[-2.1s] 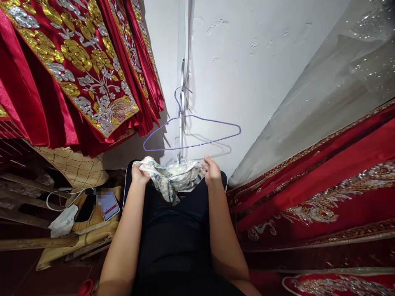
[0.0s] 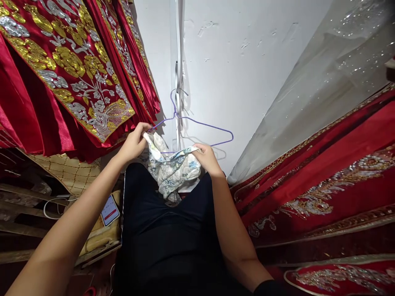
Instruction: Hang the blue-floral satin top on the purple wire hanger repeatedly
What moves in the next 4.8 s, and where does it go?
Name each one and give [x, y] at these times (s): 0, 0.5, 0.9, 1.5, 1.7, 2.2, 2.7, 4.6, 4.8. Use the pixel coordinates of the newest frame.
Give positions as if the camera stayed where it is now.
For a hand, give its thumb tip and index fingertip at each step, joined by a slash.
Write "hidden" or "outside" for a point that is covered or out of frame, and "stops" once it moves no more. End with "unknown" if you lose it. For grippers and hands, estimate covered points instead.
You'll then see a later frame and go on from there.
blue-floral satin top: [175, 170] [182, 164] [180, 165] [180, 162] [183, 154] [154, 215] [176, 162] [178, 155] [171, 158]
purple wire hanger: [182, 132] [176, 129] [174, 127] [176, 126] [173, 117] [151, 162] [194, 126] [181, 126] [181, 126]
left hand: [146, 139]/[152, 132] [140, 129]/[146, 126] [146, 128]/[149, 129] [140, 136]/[138, 144] [138, 131]/[139, 139] [166, 138]/[174, 145] unknown
right hand: [194, 151]/[192, 152] [217, 147]/[217, 145] [202, 124]/[197, 137] [236, 144]/[212, 139] [233, 123]/[227, 117] [189, 155]/[187, 146] [236, 142]/[231, 144] unknown

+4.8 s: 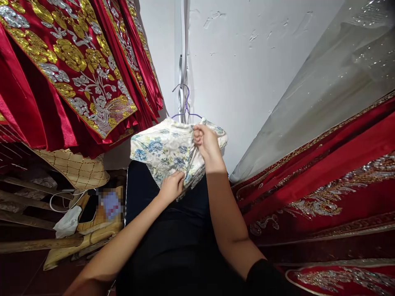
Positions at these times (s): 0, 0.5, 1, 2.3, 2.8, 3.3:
blue-floral satin top: [174, 155] [179, 162] [177, 154] [184, 178] [177, 175] [173, 170]
left hand: [183, 179]/[184, 183] [186, 128]/[186, 129] [138, 149]/[144, 151] [183, 154]/[186, 156] [171, 171]/[174, 171] [143, 167]/[143, 170]
right hand: [193, 128]/[194, 133] [187, 130]/[184, 137] [183, 154]/[182, 160] unknown

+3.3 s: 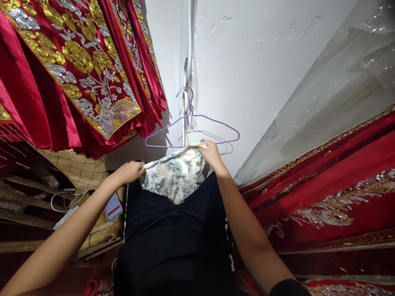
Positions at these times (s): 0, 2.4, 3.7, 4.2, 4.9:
blue-floral satin top: [175, 173] [199, 160] [188, 162] [183, 168] [183, 166]
purple wire hanger: [192, 129] [208, 116] [185, 129] [184, 147] [183, 143]
left hand: [145, 169]/[145, 172] [173, 122]/[174, 122] [176, 165]/[179, 158] [189, 189]/[183, 196] [184, 195]/[185, 191]
right hand: [195, 147]/[195, 148] [250, 155]/[240, 157] [240, 137]/[234, 137] [235, 158]/[231, 158] [187, 196]/[187, 192]

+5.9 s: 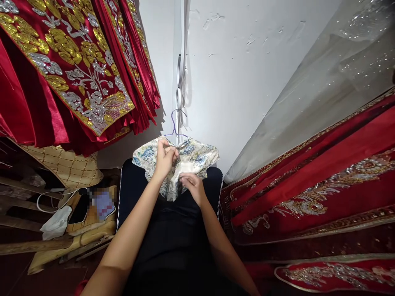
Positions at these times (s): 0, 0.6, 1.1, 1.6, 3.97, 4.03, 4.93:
blue-floral satin top: [177, 164] [176, 165] [194, 162] [181, 166] [168, 180] [168, 180] [177, 173]
purple wire hanger: [175, 137] [175, 137] [175, 137] [175, 137] [175, 137] [175, 137] [179, 144]
left hand: [176, 148]/[168, 145] [173, 165]/[166, 161] [170, 148]/[165, 140] [141, 161]/[144, 160] [142, 177]/[132, 178] [142, 181]/[132, 182] [151, 152]/[151, 150]
right hand: [182, 178]/[181, 176] [183, 144]/[183, 147] [245, 156]/[244, 161] [208, 154]/[214, 157] [187, 167]/[186, 167] [188, 168]/[186, 169] [215, 160]/[229, 141]

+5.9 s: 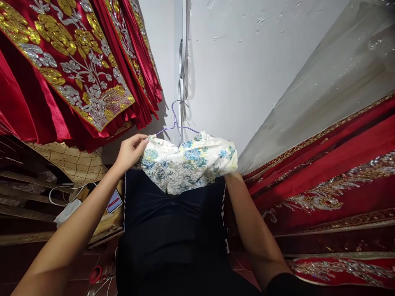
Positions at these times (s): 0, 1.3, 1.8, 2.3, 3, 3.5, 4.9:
blue-floral satin top: [185, 162] [188, 142] [185, 147] [165, 143] [181, 141] [177, 140] [183, 141]
purple wire hanger: [178, 136] [221, 93] [190, 106] [189, 101] stops
left hand: [149, 141]/[151, 139] [136, 122]/[154, 129] [158, 158]/[158, 154] [163, 167]/[163, 160] [176, 166]/[177, 160] [187, 165]/[189, 167] [161, 90]/[163, 98]
right hand: [218, 142]/[206, 142] [272, 121]/[265, 120] [246, 127]/[239, 123] [179, 151]/[179, 160] [178, 162]/[175, 169] [194, 110]/[190, 114] [182, 137]/[182, 146]

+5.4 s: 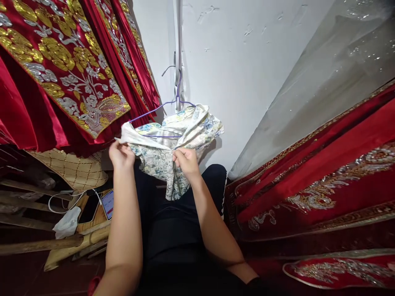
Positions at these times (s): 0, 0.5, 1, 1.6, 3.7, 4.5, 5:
blue-floral satin top: [173, 146] [183, 168] [172, 182] [169, 172] [189, 146] [179, 157] [191, 143]
purple wire hanger: [171, 117] [171, 117] [171, 117] [171, 117] [179, 101] [176, 108] [202, 89]
left hand: [121, 138]/[121, 143] [166, 149]/[166, 151] [175, 152]/[176, 152] [149, 181]/[143, 184] [137, 113]/[140, 113] [151, 106]/[160, 111] [164, 111]/[164, 95]
right hand: [175, 152]/[174, 162] [180, 167]/[184, 176] [169, 167]/[163, 164] [178, 139]/[177, 141] [248, 110]/[221, 121] [199, 144]/[193, 138] [235, 141]/[233, 129]

